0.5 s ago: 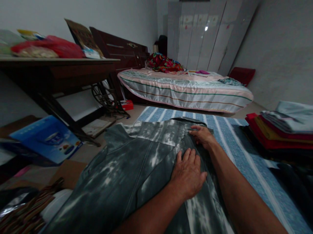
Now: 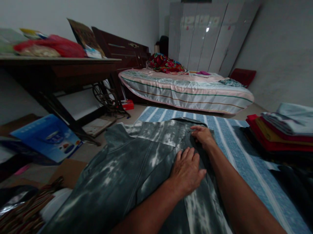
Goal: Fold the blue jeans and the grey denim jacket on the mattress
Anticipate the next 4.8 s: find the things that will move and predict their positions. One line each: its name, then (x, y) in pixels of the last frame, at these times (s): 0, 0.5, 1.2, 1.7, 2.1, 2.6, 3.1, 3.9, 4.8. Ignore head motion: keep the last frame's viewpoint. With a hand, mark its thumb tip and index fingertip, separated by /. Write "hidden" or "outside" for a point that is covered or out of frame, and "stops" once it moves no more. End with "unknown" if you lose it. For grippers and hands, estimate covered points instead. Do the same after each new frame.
left hand: (206, 170)/(198, 156) (199, 161)/(191, 147) (198, 159)/(190, 146) unknown
right hand: (192, 134)/(190, 129) (191, 135)/(187, 130) (188, 134)/(187, 133) (195, 124)/(193, 124) (186, 128)/(187, 129) (190, 125)/(190, 126) (194, 123)/(194, 123) (188, 125)/(188, 126) (184, 142)/(179, 140)

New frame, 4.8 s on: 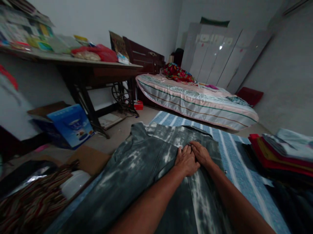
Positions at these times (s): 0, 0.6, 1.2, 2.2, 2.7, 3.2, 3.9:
grey tie-dye denim jacket: (167, 169) (164, 179) (168, 196) (161, 203) (165, 205) (165, 206) (166, 202)
left hand: (200, 162)/(195, 148) (194, 192)/(185, 170) (191, 225)/(176, 188) (176, 220)/(165, 186) (175, 217)/(164, 184) (175, 214)/(165, 183) (175, 212)/(166, 183)
right hand: (192, 146)/(188, 144) (185, 154)/(187, 148) (178, 173)/(180, 163) (175, 225)/(179, 198) outside/(174, 225) outside/(175, 225) outside/(176, 226)

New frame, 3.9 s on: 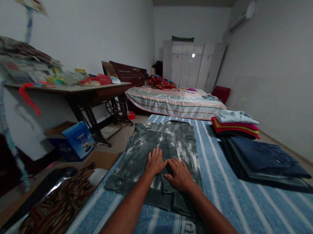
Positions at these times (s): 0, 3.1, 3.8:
grey tie-dye denim jacket: (161, 155) (168, 152) (177, 157)
left hand: (167, 159)/(161, 151) (141, 169)/(146, 166) (165, 191)/(165, 188)

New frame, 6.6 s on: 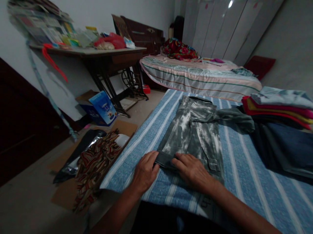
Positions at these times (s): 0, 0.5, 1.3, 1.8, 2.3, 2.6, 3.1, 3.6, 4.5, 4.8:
left hand: (156, 163)/(160, 153) (155, 161)/(159, 152) (154, 161)/(159, 150) (153, 160)/(157, 158) (153, 161)/(157, 158) (154, 161)/(157, 159) (155, 159)/(157, 160) (156, 159)/(158, 159) (158, 157)/(157, 158) (157, 156)/(157, 156)
right hand: (179, 167)/(172, 162) (176, 174)/(172, 170) (178, 175)/(174, 172) (179, 171)/(177, 171) (179, 171)/(177, 173) (180, 170)/(178, 173) (181, 166)/(179, 169) (179, 158)/(177, 160) (172, 146)/(171, 149) (173, 148)/(172, 152)

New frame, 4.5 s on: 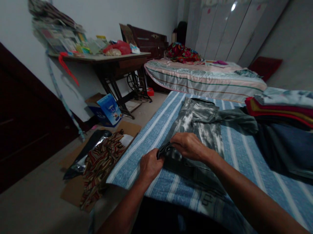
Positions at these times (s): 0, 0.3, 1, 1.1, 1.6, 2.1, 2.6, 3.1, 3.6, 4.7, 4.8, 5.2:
left hand: (160, 155)/(160, 157) (159, 154)/(159, 155) (156, 161)/(164, 149) (156, 161)/(165, 150) (155, 162)/(165, 152) (172, 143)/(172, 136) (179, 151)/(178, 140) (180, 151)/(178, 141) (179, 153)/(177, 143) (178, 153)/(180, 144) (178, 141)/(180, 136) (189, 119)/(185, 113)
right hand: (173, 144)/(172, 147) (174, 146)/(174, 149) (178, 172)/(176, 173) (177, 173)/(174, 171) (175, 175)/(178, 177) (175, 175)/(176, 175) (174, 174)/(173, 172) (199, 132)/(195, 133) (204, 120)/(200, 119) (206, 123)/(203, 123) stops

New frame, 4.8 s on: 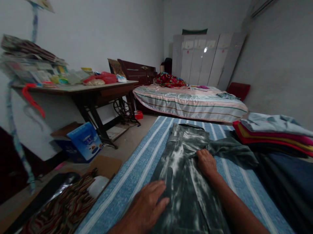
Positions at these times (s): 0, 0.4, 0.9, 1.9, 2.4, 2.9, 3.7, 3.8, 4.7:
grey tie-dye denim jacket: (186, 174) (185, 169) (186, 160) (183, 157) stops
left hand: (167, 200)/(170, 187) (181, 155)/(176, 146) (178, 139)/(177, 142) (173, 127)/(175, 125) (176, 126)/(174, 125) (178, 127)/(175, 125) (176, 125)/(173, 124) (176, 125)/(174, 124) (174, 126)/(173, 127)

